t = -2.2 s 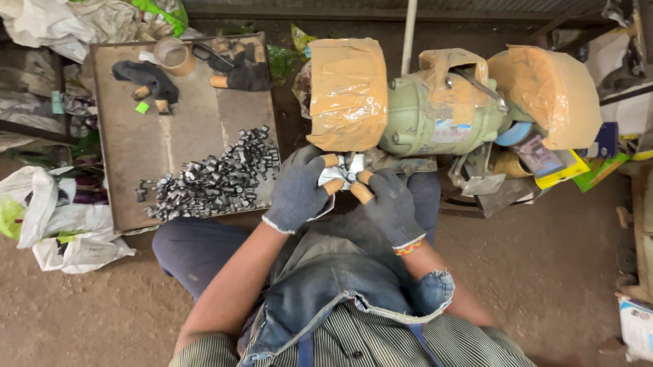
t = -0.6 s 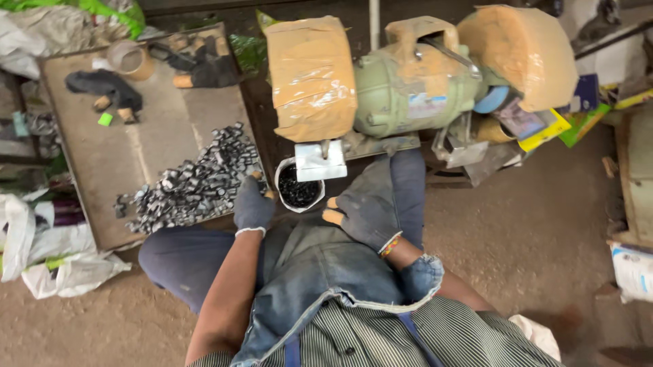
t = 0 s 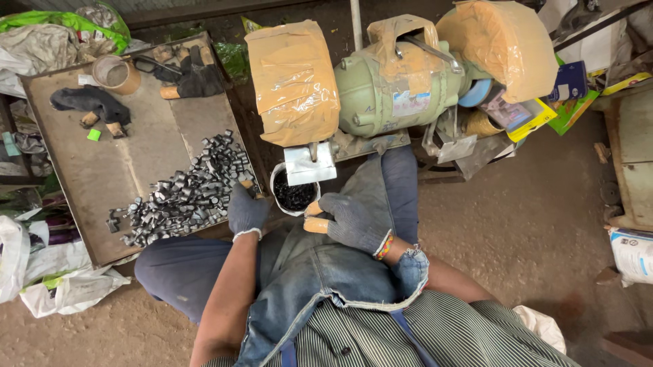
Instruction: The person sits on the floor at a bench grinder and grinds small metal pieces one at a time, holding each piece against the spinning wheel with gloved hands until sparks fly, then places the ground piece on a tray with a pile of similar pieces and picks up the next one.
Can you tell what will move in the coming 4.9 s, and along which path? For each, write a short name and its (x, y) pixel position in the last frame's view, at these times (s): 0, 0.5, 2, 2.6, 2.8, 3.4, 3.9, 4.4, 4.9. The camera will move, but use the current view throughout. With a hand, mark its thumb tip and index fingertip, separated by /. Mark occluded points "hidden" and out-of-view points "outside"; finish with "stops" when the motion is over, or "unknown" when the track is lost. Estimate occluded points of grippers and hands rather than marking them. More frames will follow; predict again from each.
small metal piece: (257, 193) (253, 196) (314, 163) (311, 172) (316, 204) hidden hidden hidden hidden
small metal piece: hidden hidden hidden hidden hidden hidden hidden (286, 210) (320, 162)
left hand: (271, 190)/(247, 180) (263, 189)/(242, 180) (303, 177)/(302, 159) (308, 187)/(298, 177) (313, 212)/(307, 198) (255, 176)/(234, 161) (258, 171)/(233, 162) (287, 221)/(283, 208) (311, 167)/(300, 151)
right hand: (308, 227)/(311, 215) (305, 228)/(310, 213) (319, 171)/(319, 158) (318, 177)/(326, 165) (328, 206)/(335, 193) (322, 216)/(327, 202) (312, 227)/(315, 213) (311, 228)/(306, 195) (323, 167)/(328, 158)

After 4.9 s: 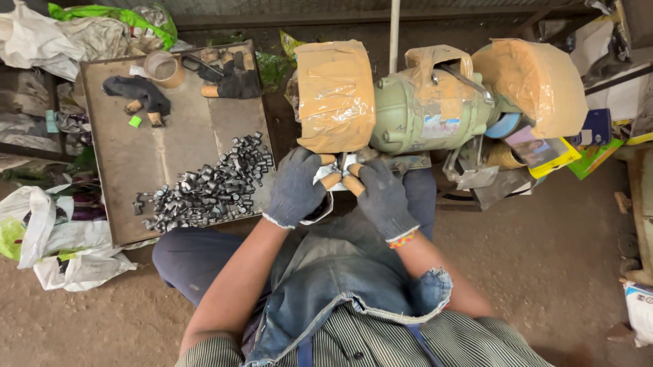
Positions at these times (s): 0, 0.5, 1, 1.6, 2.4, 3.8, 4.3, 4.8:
small metal piece: (345, 173) (341, 175) (336, 176) (337, 209) hidden hidden hidden hidden
small metal piece: hidden hidden hidden hidden (321, 239) (335, 174) (334, 198) hidden
left hand: (336, 177)/(328, 161) (334, 188)/(334, 172) (325, 187)/(327, 170) (331, 217)/(326, 203) (312, 226)/(321, 209) (325, 182)/(326, 168) (325, 210)/(321, 192) (254, 157)/(237, 132)
right hand: (347, 179)/(352, 171) (344, 182)/(348, 169) (342, 179)/(352, 169) (342, 211)/(353, 197) (330, 244)/(320, 220) (339, 182)/(349, 170) (345, 203)/(343, 198) (355, 233)/(353, 225)

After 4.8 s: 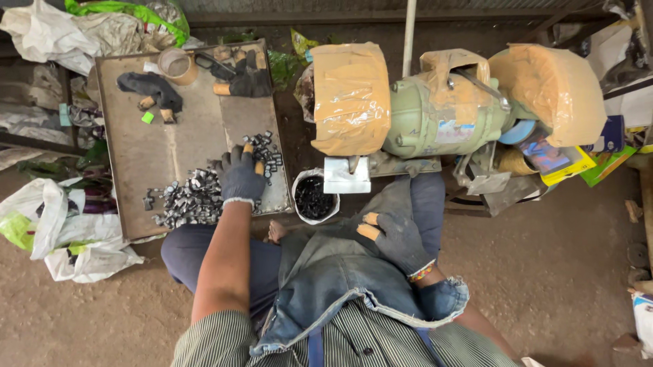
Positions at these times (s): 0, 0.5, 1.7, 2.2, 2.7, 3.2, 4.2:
small metal piece: hidden hidden (351, 182) (350, 176) (344, 177) (335, 211) hidden
left hand: (265, 157)/(248, 131) (262, 187)/(261, 165) (342, 187)/(331, 166) (340, 184)/(340, 173) (329, 185)/(334, 171) (324, 216)/(321, 201) (347, 179)/(344, 164)
right hand: (363, 236)/(362, 228) (341, 237)/(346, 226) (357, 196)/(354, 189) (349, 184)/(362, 174) (349, 182)/(361, 177) (359, 218)/(367, 208) (358, 185)/(361, 177)

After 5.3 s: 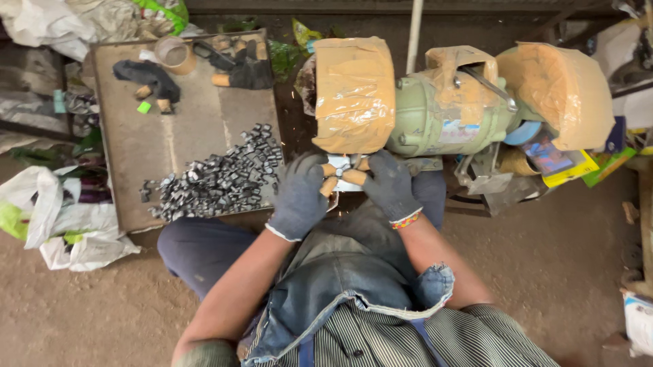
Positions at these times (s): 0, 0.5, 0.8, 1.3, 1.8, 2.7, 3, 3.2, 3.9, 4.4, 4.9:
small metal piece: hidden hidden hidden (354, 180) (350, 175) (343, 209) hidden hidden hidden hidden hidden
small metal piece: hidden hidden hidden hidden hidden hidden hidden hidden (354, 172) (346, 173) (341, 178)
left hand: (332, 181)/(325, 167) (267, 185)/(261, 166) (262, 178)/(261, 166) (346, 186)/(339, 163) (340, 182)/(337, 170) (334, 214)/(329, 201) (254, 199)/(247, 176) (256, 186)/(256, 171) (346, 179)/(343, 161) (339, 179)/(338, 167) (335, 190)/(331, 176)
right hand: (347, 177)/(359, 166) (360, 217)/(369, 208) (350, 217)/(357, 202) (358, 190)/(366, 181) (351, 182)/(358, 169) (354, 208)/(365, 196) (356, 222)/(363, 214) (345, 220)/(352, 208) (357, 186)/(354, 180) (350, 180)/(360, 168) (349, 186)/(361, 173)

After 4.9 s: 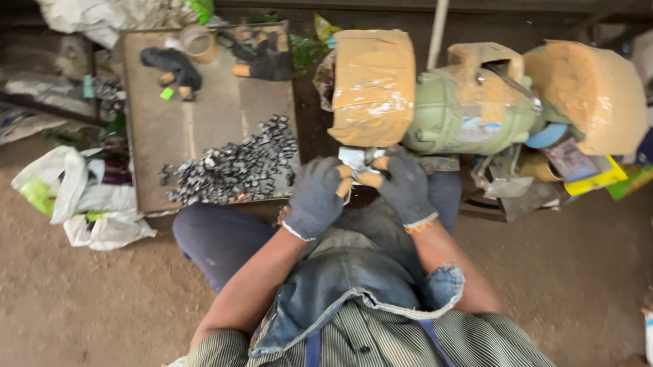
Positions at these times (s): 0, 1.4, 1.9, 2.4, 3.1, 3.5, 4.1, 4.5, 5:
small metal piece: hidden (369, 167) (363, 168) (356, 184) hidden hidden hidden hidden hidden
small metal piece: hidden hidden hidden hidden (308, 191) (366, 176) (366, 171) (358, 170) (366, 201)
left hand: (349, 185)/(346, 170) (360, 172)/(360, 160) (350, 172)/(348, 162) (348, 195)/(344, 179) (309, 200)/(298, 187) (357, 180)/(347, 158) (352, 178)/(352, 167) (346, 176)/(348, 164) (355, 213)/(351, 193)
right hand: (363, 181)/(376, 169) (370, 180)/(368, 175) (365, 175)/(379, 165) (363, 189)/(377, 179) (354, 225)/(357, 196) (370, 183)/(377, 173) (364, 180)/(372, 164) (363, 174)/(381, 167) (370, 209)/(376, 202)

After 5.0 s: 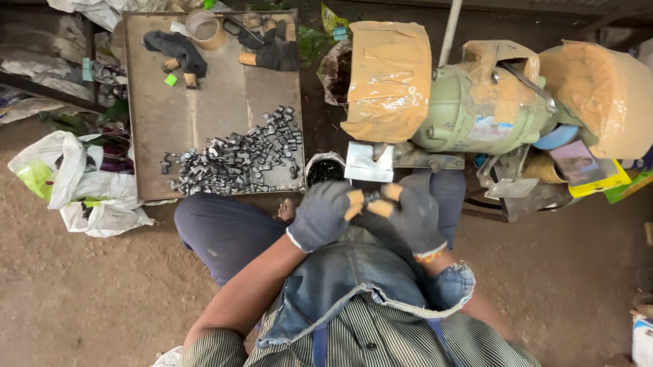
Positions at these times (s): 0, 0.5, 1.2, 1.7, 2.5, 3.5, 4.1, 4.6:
small metal piece: hidden hidden (375, 171) (372, 168) (363, 164) hidden hidden hidden
small metal piece: hidden hidden hidden hidden hidden (354, 196) (378, 166) (372, 168)
left hand: (360, 208)/(357, 189) (313, 161)/(301, 147) (365, 174)/(362, 151) (363, 172)/(365, 160) (357, 173)/(352, 160) (344, 193)/(343, 177) (362, 167)/(370, 153) (359, 173)/(364, 162)
right hand: (375, 206)/(381, 199) (366, 215)/(373, 201) (380, 186)/(388, 172) (376, 176)/(379, 169) (373, 171)/(382, 165) (366, 221)/(377, 194) (380, 179)/(381, 170) (381, 175)/(379, 166)

